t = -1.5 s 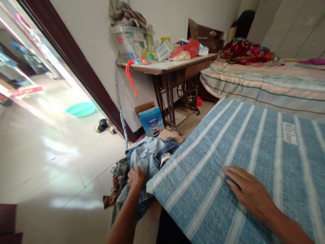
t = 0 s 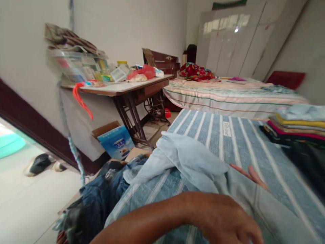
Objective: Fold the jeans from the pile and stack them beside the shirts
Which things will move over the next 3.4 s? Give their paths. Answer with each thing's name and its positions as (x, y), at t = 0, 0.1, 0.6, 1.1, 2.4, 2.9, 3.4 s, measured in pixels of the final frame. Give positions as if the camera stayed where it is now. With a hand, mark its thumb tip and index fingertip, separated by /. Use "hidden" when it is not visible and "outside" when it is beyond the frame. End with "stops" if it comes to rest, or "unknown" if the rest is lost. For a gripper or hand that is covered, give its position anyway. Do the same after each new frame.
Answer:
light blue jeans: (206, 169) (212, 172) (213, 185) (211, 181) (229, 170) (226, 152) (216, 173)
left hand: outside (232, 227)/(234, 221) (177, 162)/(173, 168) (188, 138)/(183, 131) (209, 172)/(202, 166) (198, 125)/(194, 124) (172, 144)/(168, 141)
right hand: (229, 179)/(224, 167) (245, 173)/(229, 168) (243, 172)/(232, 171) (238, 180)/(225, 173) (255, 168)/(254, 164) (321, 167)/(324, 162) (300, 185)/(295, 182)

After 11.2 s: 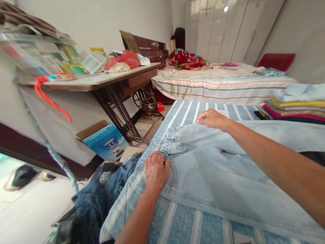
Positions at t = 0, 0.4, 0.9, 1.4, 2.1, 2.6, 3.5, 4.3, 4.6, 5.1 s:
light blue jeans: (229, 159) (216, 158) (211, 154) (215, 152) (213, 152) (231, 151) (237, 160) stops
left hand: (167, 159)/(164, 156) (165, 162)/(164, 159) (165, 163)/(164, 160) (168, 166)/(170, 159) (184, 154)/(179, 143) (183, 152)/(178, 141) (185, 149)/(178, 139) stops
right hand: (197, 122)/(198, 124) (173, 125)/(175, 124) (174, 132)/(178, 132) (171, 124)/(171, 124) (171, 121)/(172, 120) (191, 133)/(192, 134) (239, 219)/(228, 202) (251, 218)/(235, 209) (247, 218)/(234, 209) (247, 218)/(235, 210)

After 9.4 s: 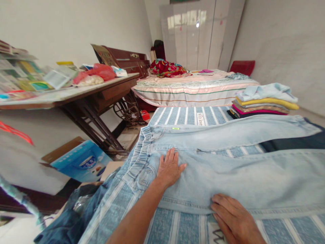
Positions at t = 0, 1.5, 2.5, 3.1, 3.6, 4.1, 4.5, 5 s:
right hand: (219, 213)/(212, 208) (219, 214)/(211, 207) (219, 214)/(211, 208) (219, 214)/(211, 207) (220, 215)/(211, 207) (180, 208)/(174, 200) (168, 201)/(167, 197) (167, 211)/(167, 208)

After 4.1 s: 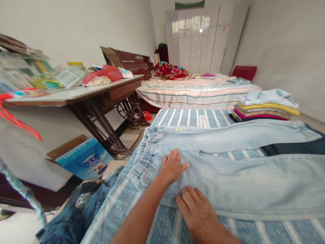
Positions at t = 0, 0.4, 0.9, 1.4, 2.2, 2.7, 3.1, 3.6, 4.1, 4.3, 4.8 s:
light blue jeans: (212, 161) (212, 161) (212, 161) (212, 161) (212, 161) (208, 160) (207, 158) stops
left hand: (188, 164)/(180, 154) (178, 159)/(179, 155) (180, 165)/(180, 154) stops
right hand: (183, 206)/(178, 197) (171, 199)/(170, 195) (170, 208)/(170, 205) (172, 208)/(170, 207) (198, 153)/(201, 157) (197, 153)/(200, 158) (197, 149)/(199, 150) (196, 148)/(199, 147) (199, 148)/(199, 146) (202, 146)/(200, 145) (201, 147)/(201, 143)

